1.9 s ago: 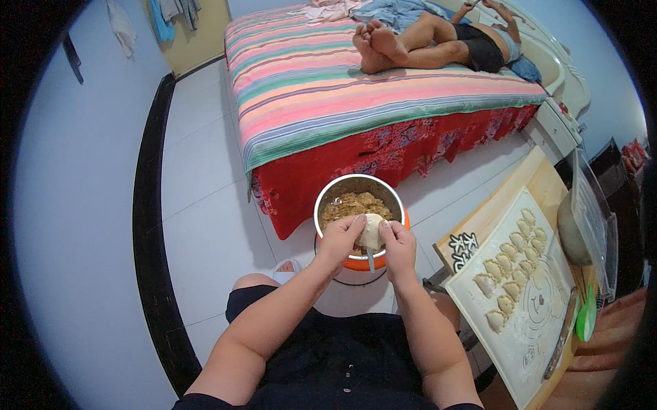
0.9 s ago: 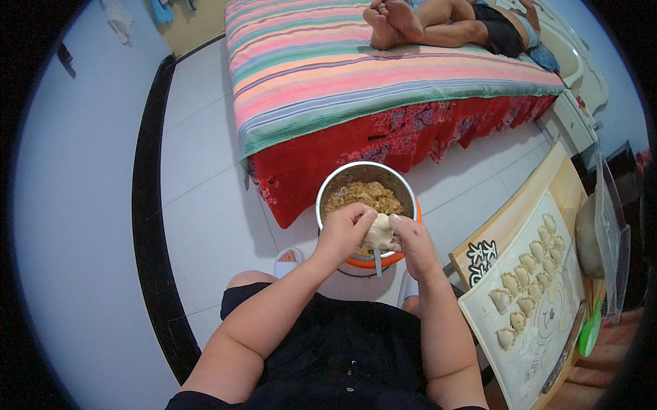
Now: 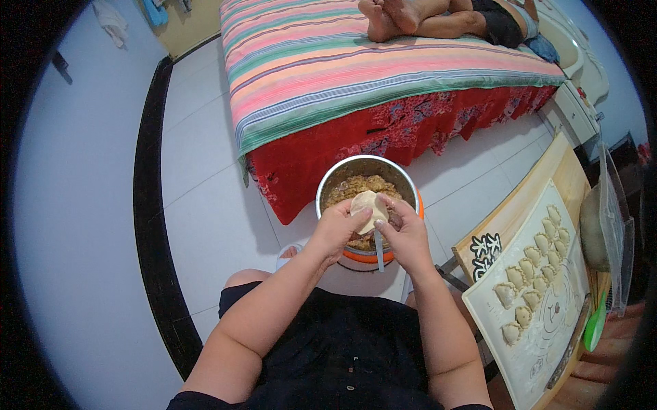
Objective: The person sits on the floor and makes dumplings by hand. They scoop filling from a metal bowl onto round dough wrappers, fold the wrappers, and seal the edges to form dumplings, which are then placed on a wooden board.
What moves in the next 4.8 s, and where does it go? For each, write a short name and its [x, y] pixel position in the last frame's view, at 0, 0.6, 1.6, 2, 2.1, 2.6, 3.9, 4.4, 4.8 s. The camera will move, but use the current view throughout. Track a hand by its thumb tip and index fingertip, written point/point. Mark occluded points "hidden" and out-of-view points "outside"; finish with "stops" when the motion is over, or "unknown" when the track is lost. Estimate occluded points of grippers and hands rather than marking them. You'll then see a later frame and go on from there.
round dough dumpling wrapper: [368, 210] [331, 189] [332, 193] [335, 195] [335, 195] [334, 201] stops
flat metal filling spatula: [379, 248] [379, 230] [389, 229] [372, 239] [369, 241] [380, 238] [374, 241] [364, 247] [381, 243]
left hand: [366, 207]/[372, 205] [327, 183]/[335, 177] [325, 183]/[337, 179] [327, 183]/[339, 180] [327, 183]/[340, 180] [328, 187]/[341, 184] [324, 186]/[336, 185] stops
right hand: [376, 222]/[379, 195] [388, 256]/[377, 242] [404, 241]/[401, 231] [385, 250]/[382, 240] [385, 251]/[382, 242] [395, 243]/[393, 238] [387, 248]/[387, 241] [377, 259]/[376, 253] [398, 241]/[392, 241]

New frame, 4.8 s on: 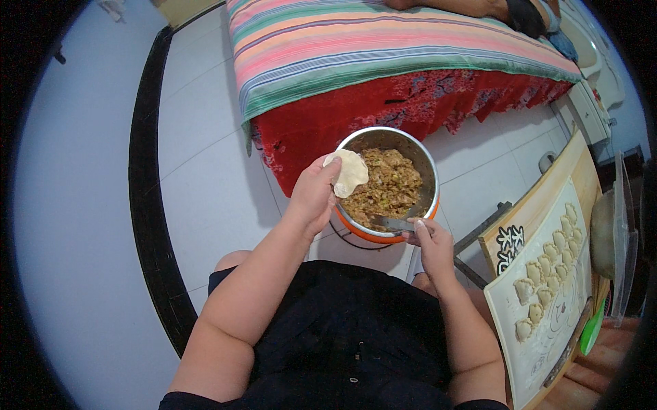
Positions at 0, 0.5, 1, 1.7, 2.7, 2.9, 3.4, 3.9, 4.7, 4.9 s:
round dough dumpling wrapper: [347, 172] [334, 168] [355, 186] [355, 182] [346, 175] [345, 175] [343, 173] [344, 173] [346, 180] [355, 184]
flat metal filling spatula: [397, 223] [392, 216] [400, 190] [389, 198] [391, 223] [390, 221] [388, 211] [385, 216] [415, 189] [398, 192]
left hand: [338, 157]/[350, 155] [320, 157]/[333, 151] [337, 166]/[356, 166] [336, 160]/[359, 164] [328, 157]/[349, 159] [327, 157]/[349, 159] [323, 156]/[344, 157] [324, 155]/[346, 157] [329, 162]/[349, 164] [335, 165]/[357, 167]
right hand: [416, 223]/[408, 223] [424, 212]/[413, 213] [434, 209]/[424, 203] [417, 230]/[415, 217] [411, 225]/[411, 223] [409, 220]/[407, 219] [425, 206]/[415, 209] [407, 219]/[403, 218] [455, 202]/[442, 198] [440, 210]/[428, 204]

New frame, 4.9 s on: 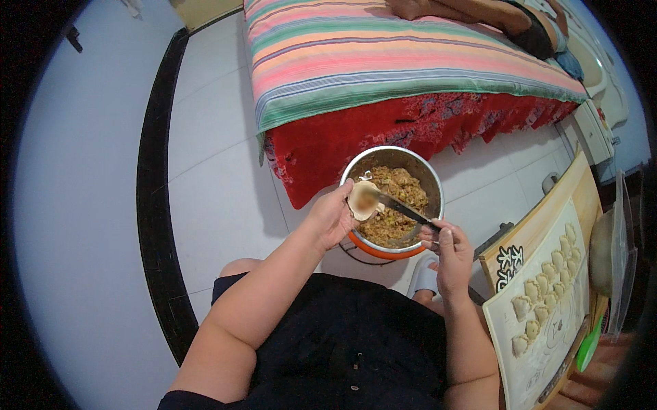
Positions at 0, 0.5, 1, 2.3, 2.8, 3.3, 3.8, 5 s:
round dough dumpling wrapper: [364, 200] [363, 201] [360, 203] [374, 208] [389, 225] [389, 228] stops
flat metal filling spatula: [406, 210] [406, 206] [403, 210] [416, 227] [425, 227] stops
left hand: [346, 180]/[367, 184] [347, 178]/[367, 184] [348, 178]/[371, 187] [358, 183]/[379, 190] [382, 207]/[397, 212] [382, 210]/[397, 213] [380, 207]/[393, 210] [388, 216]/[402, 217]
right hand: [444, 228]/[433, 222] [444, 227]/[437, 221] [444, 224]/[438, 218] [426, 237]/[426, 222] [407, 251]/[402, 236] [403, 251]/[403, 237] [403, 252]/[398, 234] [395, 252]/[396, 241]

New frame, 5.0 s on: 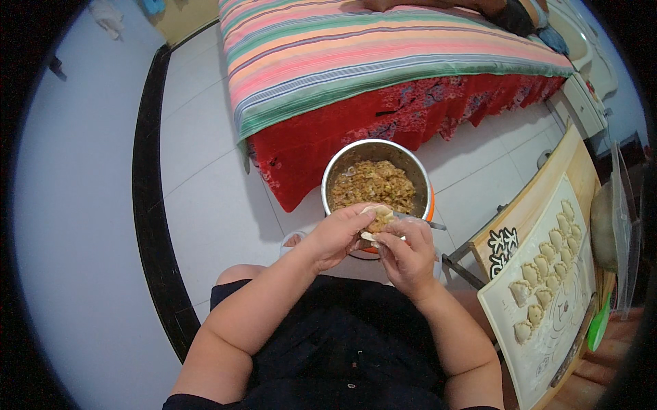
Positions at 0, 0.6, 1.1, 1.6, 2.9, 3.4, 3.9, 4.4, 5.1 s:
round dough dumpling wrapper: [378, 222] [384, 225] [393, 207] [393, 206] [382, 207] [380, 211] [382, 212] [381, 216] [382, 220]
left hand: [372, 210]/[387, 210] [377, 211]/[384, 194] [396, 220]/[399, 190] [393, 218]/[395, 186] [383, 220]/[386, 189] [383, 223]/[390, 196] [384, 225]/[389, 199] [386, 228]/[389, 204] [383, 229]/[382, 201]
right hand: [382, 246]/[380, 235] [394, 225]/[393, 217] [407, 216]/[417, 190] [417, 223]/[424, 202] [409, 219]/[407, 204] [404, 223]/[403, 211] [405, 223]/[407, 206] [404, 225]/[405, 216] [404, 227]/[405, 217]

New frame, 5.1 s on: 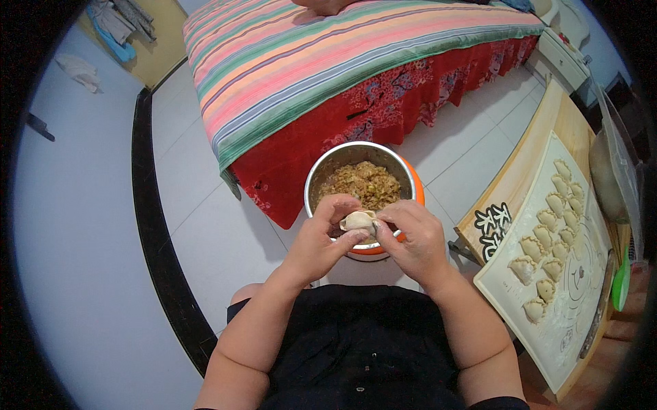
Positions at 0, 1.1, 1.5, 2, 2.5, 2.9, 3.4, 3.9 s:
left hand: [361, 231]/[355, 204] [357, 225]/[355, 192] [365, 234]/[358, 182] [370, 228]/[372, 202] stops

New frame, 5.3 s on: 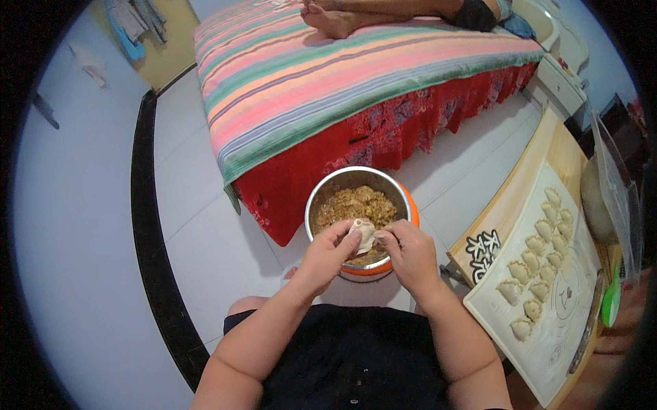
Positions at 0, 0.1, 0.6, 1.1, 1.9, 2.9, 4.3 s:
round dough dumpling wrapper: [362, 235] [361, 233] [366, 232] [364, 229] [359, 225] [367, 241] [368, 251]
left hand: [359, 232]/[368, 226] [356, 227]/[365, 221] [358, 227]/[368, 223] [359, 226]/[366, 221] [354, 221]/[361, 216] [364, 245]/[368, 227] [363, 239]/[373, 232]
right hand: [384, 233]/[386, 235] [384, 230]/[386, 235] [376, 230]/[379, 241] [373, 237]/[375, 243] [370, 244]/[372, 255] [378, 242]/[373, 226] [377, 242]/[378, 222]

